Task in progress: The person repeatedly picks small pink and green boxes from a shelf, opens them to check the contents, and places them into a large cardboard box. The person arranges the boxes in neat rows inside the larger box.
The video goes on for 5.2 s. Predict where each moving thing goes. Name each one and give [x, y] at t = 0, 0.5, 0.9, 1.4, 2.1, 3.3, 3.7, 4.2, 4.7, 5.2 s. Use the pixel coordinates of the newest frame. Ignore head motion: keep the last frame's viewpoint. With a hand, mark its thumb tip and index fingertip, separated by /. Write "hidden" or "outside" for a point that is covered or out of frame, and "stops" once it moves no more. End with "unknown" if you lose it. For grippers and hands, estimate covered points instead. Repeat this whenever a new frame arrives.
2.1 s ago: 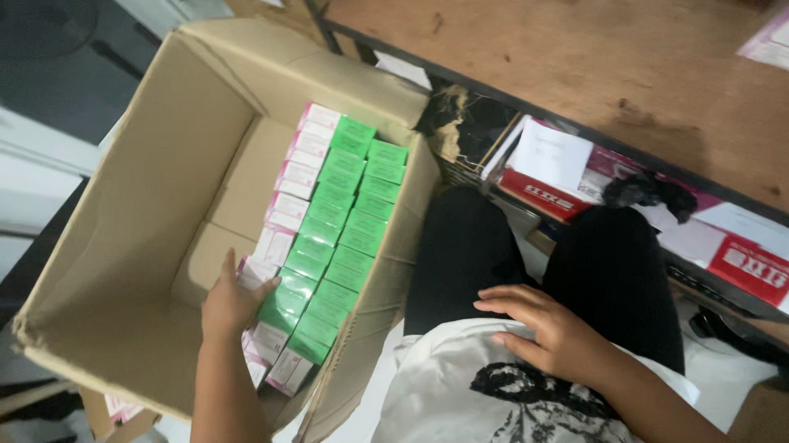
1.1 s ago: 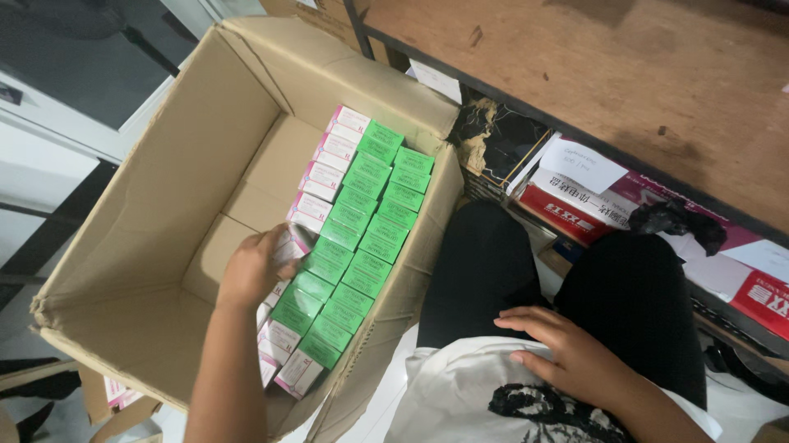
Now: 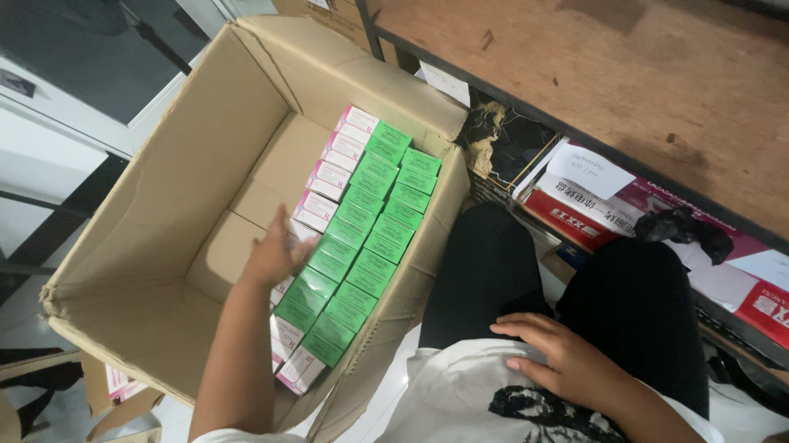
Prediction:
pink and white medicine box: [281, 289] [281, 289] [270, 275] [271, 269] [280, 263] stops
pink and white medicine box: hidden [253, 311] [253, 311] [253, 311] [253, 311] [261, 283] hidden hidden hidden hidden
left hand: [313, 240]/[275, 204] [271, 309]/[232, 273] [288, 288]/[261, 259] [288, 276]/[269, 249] [257, 272]/[230, 254] [273, 298]/[253, 267] [298, 261]/[271, 229] [552, 360]/[570, 338] [563, 372]/[565, 372] [583, 377]/[566, 294]
right hand: [511, 364]/[490, 328] [508, 362]/[487, 327] [508, 364]/[488, 326] [504, 363]/[485, 326] [510, 364]/[491, 326] [502, 370]/[482, 332] [519, 362]/[504, 327] outside outside outside

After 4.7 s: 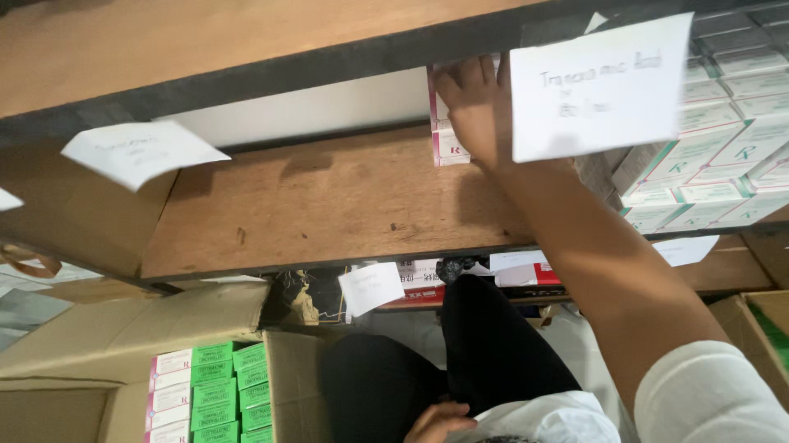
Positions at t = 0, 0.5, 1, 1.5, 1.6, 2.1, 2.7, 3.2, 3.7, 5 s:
pink and white medicine box: [449, 96] [416, 188] [382, 402] [377, 402] [379, 404] [382, 403] [372, 400] outside outside hidden
left hand: [466, 430]/[471, 427] [457, 432]/[405, 374] [342, 427]/[343, 375] [344, 424]/[345, 377] [345, 420]/[347, 376] [340, 422]/[354, 375] [363, 425]/[348, 389] outside/[360, 415] outside outside
right hand: [458, 93]/[445, 73] [425, 217]/[434, 160] [413, 404]/[381, 366] [422, 406]/[390, 358] [421, 403]/[390, 353] [418, 392]/[390, 351] [381, 403]/[367, 349] outside outside outside

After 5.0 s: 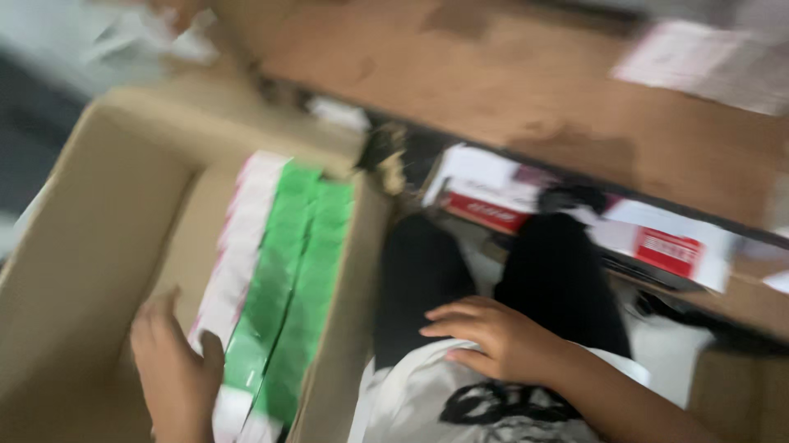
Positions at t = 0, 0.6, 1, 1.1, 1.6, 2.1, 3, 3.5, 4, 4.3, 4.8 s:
pink and white medicine box: [660, 53] [660, 53] [680, 42] [684, 41] [570, 195] [488, 315] [470, 315] [468, 310] [487, 321] [496, 327] [301, 342]
left hand: [214, 342]/[181, 302] [502, 341]/[516, 334] [505, 346]/[506, 335] [507, 349]/[506, 337] [512, 353]/[446, 276] [507, 350]/[455, 286] [483, 333]/[438, 287] [484, 332]/[433, 290] [497, 343]/[452, 296] [511, 348]/[475, 285] [308, 384]/[280, 325]
right hand: [452, 358]/[430, 333] [708, 58]/outside [700, 67]/[702, 12] [704, 57]/outside [582, 228]/[624, 151] [527, 352]/[536, 317] [527, 351]/[535, 345] [520, 370]/[532, 343] [525, 353]/[521, 333] [511, 315]/[510, 309] [460, 341]/[441, 310]

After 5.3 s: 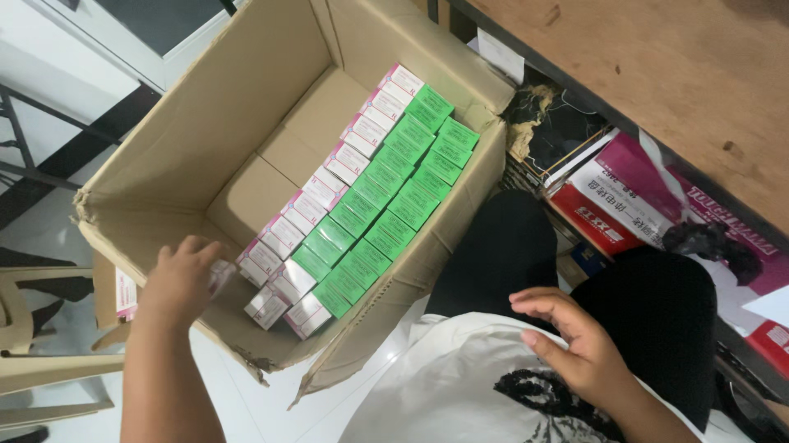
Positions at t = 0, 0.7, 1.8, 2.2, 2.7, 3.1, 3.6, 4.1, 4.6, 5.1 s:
pink and white medicine box: [218, 278] [250, 278] hidden hidden hidden hidden hidden hidden hidden hidden
pink and white medicine box: hidden hidden hidden outside outside [618, 326] [608, 332] [596, 310] [597, 309] [582, 307]
left hand: [206, 285]/[223, 257] [241, 281]/[242, 253] [572, 354]/[587, 332] [572, 335]/[584, 317] [590, 349]/[581, 269] [599, 347]/[607, 286] [578, 341]/[598, 286] [585, 337]/[575, 283] [586, 332]/[587, 279] [574, 321]/[561, 276]
right hand: [527, 334]/[516, 311] [526, 342]/[516, 317] outside outside outside [621, 358]/[660, 309] [633, 385]/[653, 315] [596, 366]/[663, 323] [598, 360]/[652, 339] [591, 375]/[627, 386]

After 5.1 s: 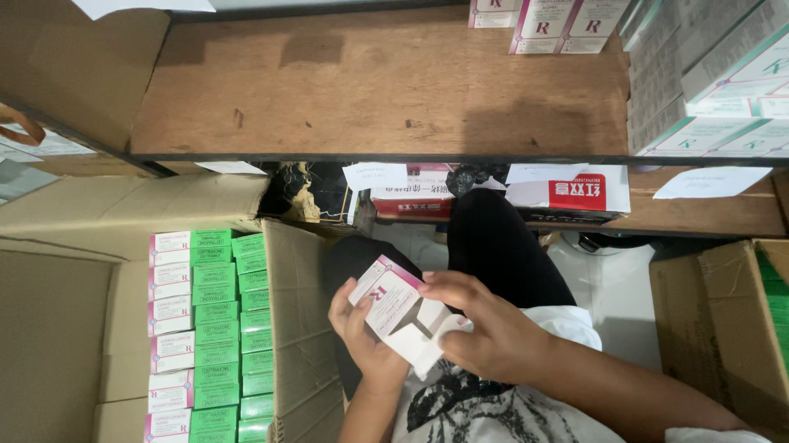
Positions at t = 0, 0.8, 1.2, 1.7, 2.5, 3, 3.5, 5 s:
pink and white medicine box: [397, 308] [401, 311] [390, 307] outside outside outside outside hidden
left hand: [413, 315]/[368, 299] [424, 319]/[373, 304] [408, 333]/[349, 291] outside outside outside outside outside
right hand: [438, 349]/[453, 339] [432, 348]/[417, 305] [407, 344]/[377, 287] [357, 365]/[325, 329] [367, 355]/[348, 335] [376, 346]/[358, 338] [381, 348]/[364, 345] [306, 364]/[271, 360]

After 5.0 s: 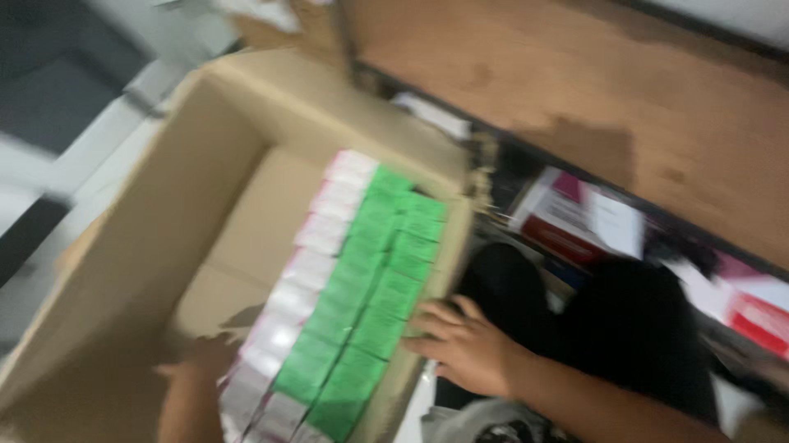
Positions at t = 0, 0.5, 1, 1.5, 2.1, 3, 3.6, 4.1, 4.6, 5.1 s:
pink and white medicine box: outside outside outside outside [680, 439] outside [667, 425] [630, 391] [502, 439] [164, 377]
left hand: [237, 343]/[222, 330] [371, 302]/[365, 259] outside/[643, 430] outside/[615, 357] [636, 435]/[615, 380] outside/[613, 390] [645, 431]/[596, 385] [632, 417]/[574, 358] outside/[487, 396] [188, 400]/[157, 350]
right hand: [437, 373]/[407, 348] [775, 274]/outside outside outside outside/[709, 411] outside outside/[699, 414] [626, 439]/[640, 397] outside outside/[492, 433]

